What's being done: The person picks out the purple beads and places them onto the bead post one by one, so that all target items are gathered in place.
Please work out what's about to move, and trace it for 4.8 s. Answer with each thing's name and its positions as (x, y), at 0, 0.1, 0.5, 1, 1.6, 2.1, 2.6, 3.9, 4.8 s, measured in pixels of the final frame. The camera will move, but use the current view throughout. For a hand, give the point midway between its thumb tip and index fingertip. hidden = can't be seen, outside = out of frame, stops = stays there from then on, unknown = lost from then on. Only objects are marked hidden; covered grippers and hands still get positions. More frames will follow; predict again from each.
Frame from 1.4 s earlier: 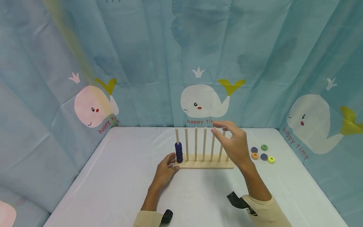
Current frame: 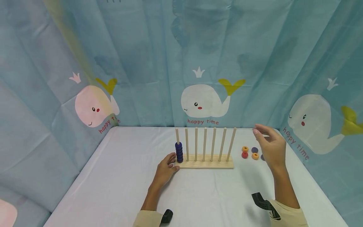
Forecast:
purple bead: (263, 158) (263, 158) (263, 158) (263, 158) (263, 158) (263, 158) (264, 156) (263, 139) (251, 132)
right hand: (254, 129) (256, 129) (262, 131) (265, 138) (265, 148) (264, 153) (263, 157) (262, 138) (249, 131)

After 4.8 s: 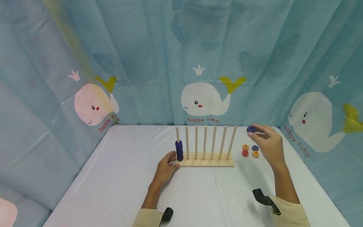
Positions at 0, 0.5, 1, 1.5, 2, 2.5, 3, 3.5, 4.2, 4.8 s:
purple bead: (251, 130) (243, 122) (225, 118) (206, 119) (191, 122) (180, 126) (178, 126) (177, 125) (178, 139) (178, 139)
right hand: (249, 129) (241, 123) (223, 119) (202, 120) (186, 122) (175, 126) (172, 127) (171, 126) (176, 126) (192, 123)

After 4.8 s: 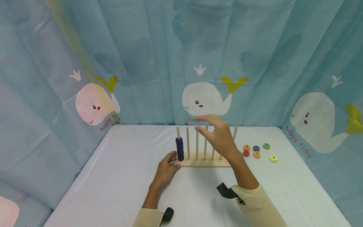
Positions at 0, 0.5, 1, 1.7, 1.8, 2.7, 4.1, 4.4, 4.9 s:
right hand: (193, 124) (217, 120) (242, 119) (252, 127) (252, 128) (254, 141) (252, 149) (252, 150) (253, 147)

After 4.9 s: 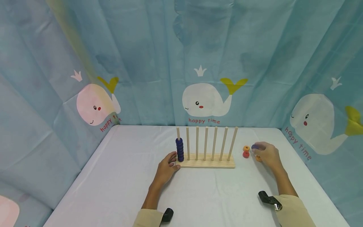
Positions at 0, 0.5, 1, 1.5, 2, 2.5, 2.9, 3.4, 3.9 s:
purple bead: (255, 148) (255, 140) (253, 130) (250, 123) (238, 117) (217, 119) (203, 119) (188, 122) (180, 127)
right hand: (253, 148) (253, 139) (251, 130) (248, 123) (235, 119) (214, 120) (200, 120) (184, 123) (176, 128)

